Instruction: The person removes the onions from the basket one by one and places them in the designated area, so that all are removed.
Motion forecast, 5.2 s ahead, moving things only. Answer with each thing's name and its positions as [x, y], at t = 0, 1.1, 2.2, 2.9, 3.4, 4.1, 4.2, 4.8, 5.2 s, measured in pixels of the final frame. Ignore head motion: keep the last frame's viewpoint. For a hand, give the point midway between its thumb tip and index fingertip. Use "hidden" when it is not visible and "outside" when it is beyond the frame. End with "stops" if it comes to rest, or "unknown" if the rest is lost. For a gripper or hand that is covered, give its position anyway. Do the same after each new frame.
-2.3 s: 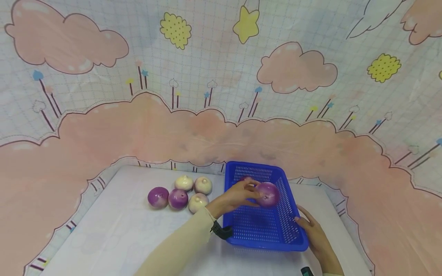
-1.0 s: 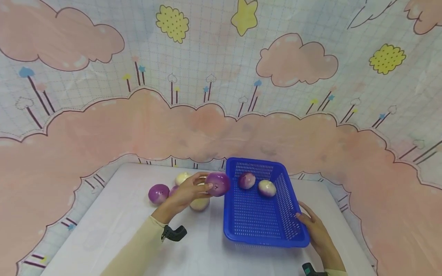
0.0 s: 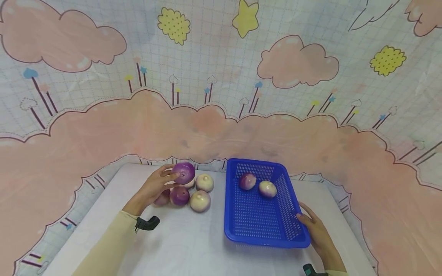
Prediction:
purple onion: [184, 173] [168, 170] [167, 178] stops
left hand: [174, 170] [158, 167] [159, 176] [156, 168] [165, 167] [191, 170] [195, 171] [223, 170] [237, 168]

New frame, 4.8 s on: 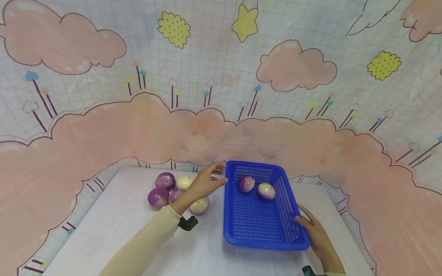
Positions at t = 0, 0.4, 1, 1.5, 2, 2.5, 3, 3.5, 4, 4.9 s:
white and purple onion: [246, 184] [246, 184] [246, 184] [246, 184] [246, 184] [249, 182] [253, 193] [253, 195] [255, 193] [253, 184]
left hand: [222, 173] [237, 171] [245, 171] [244, 171] [245, 179] [248, 184] [251, 192] [252, 192] [257, 190] [253, 184]

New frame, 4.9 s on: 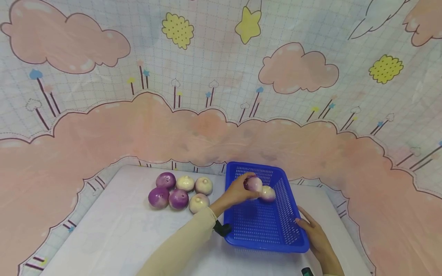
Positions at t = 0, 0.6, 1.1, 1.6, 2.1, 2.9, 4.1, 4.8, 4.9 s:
white and purple onion: [253, 186] [244, 186] [234, 189] [220, 200] [207, 211] [200, 224] [195, 223] stops
left hand: [254, 185] [243, 184] [232, 187] [218, 197] [205, 209] [198, 222] [186, 221] [182, 210] [182, 207]

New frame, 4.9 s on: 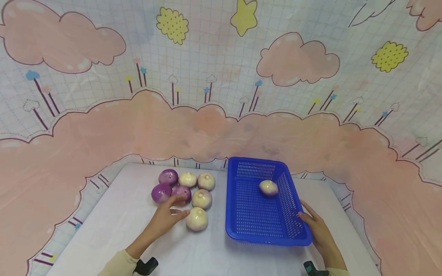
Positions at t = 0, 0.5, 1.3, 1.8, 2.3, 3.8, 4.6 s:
cream white onion: [269, 188] [269, 188] [269, 188] [269, 188] [269, 188] [271, 193] [274, 200]
left hand: [184, 203] [191, 185] [230, 170] [247, 168] [259, 170] [263, 191] [270, 198]

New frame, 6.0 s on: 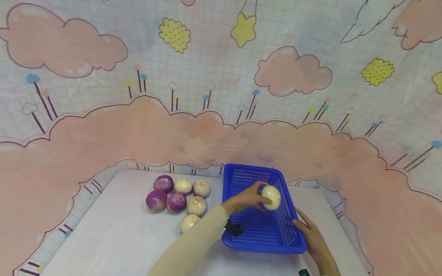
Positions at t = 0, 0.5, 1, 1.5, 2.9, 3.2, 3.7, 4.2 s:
cream white onion: [270, 198] [262, 196] [248, 196] [233, 195] [176, 211] [171, 215] [165, 223] [167, 223]
left hand: [266, 194] [258, 191] [244, 192] [228, 192] [170, 208] [164, 212] [160, 220] [161, 220]

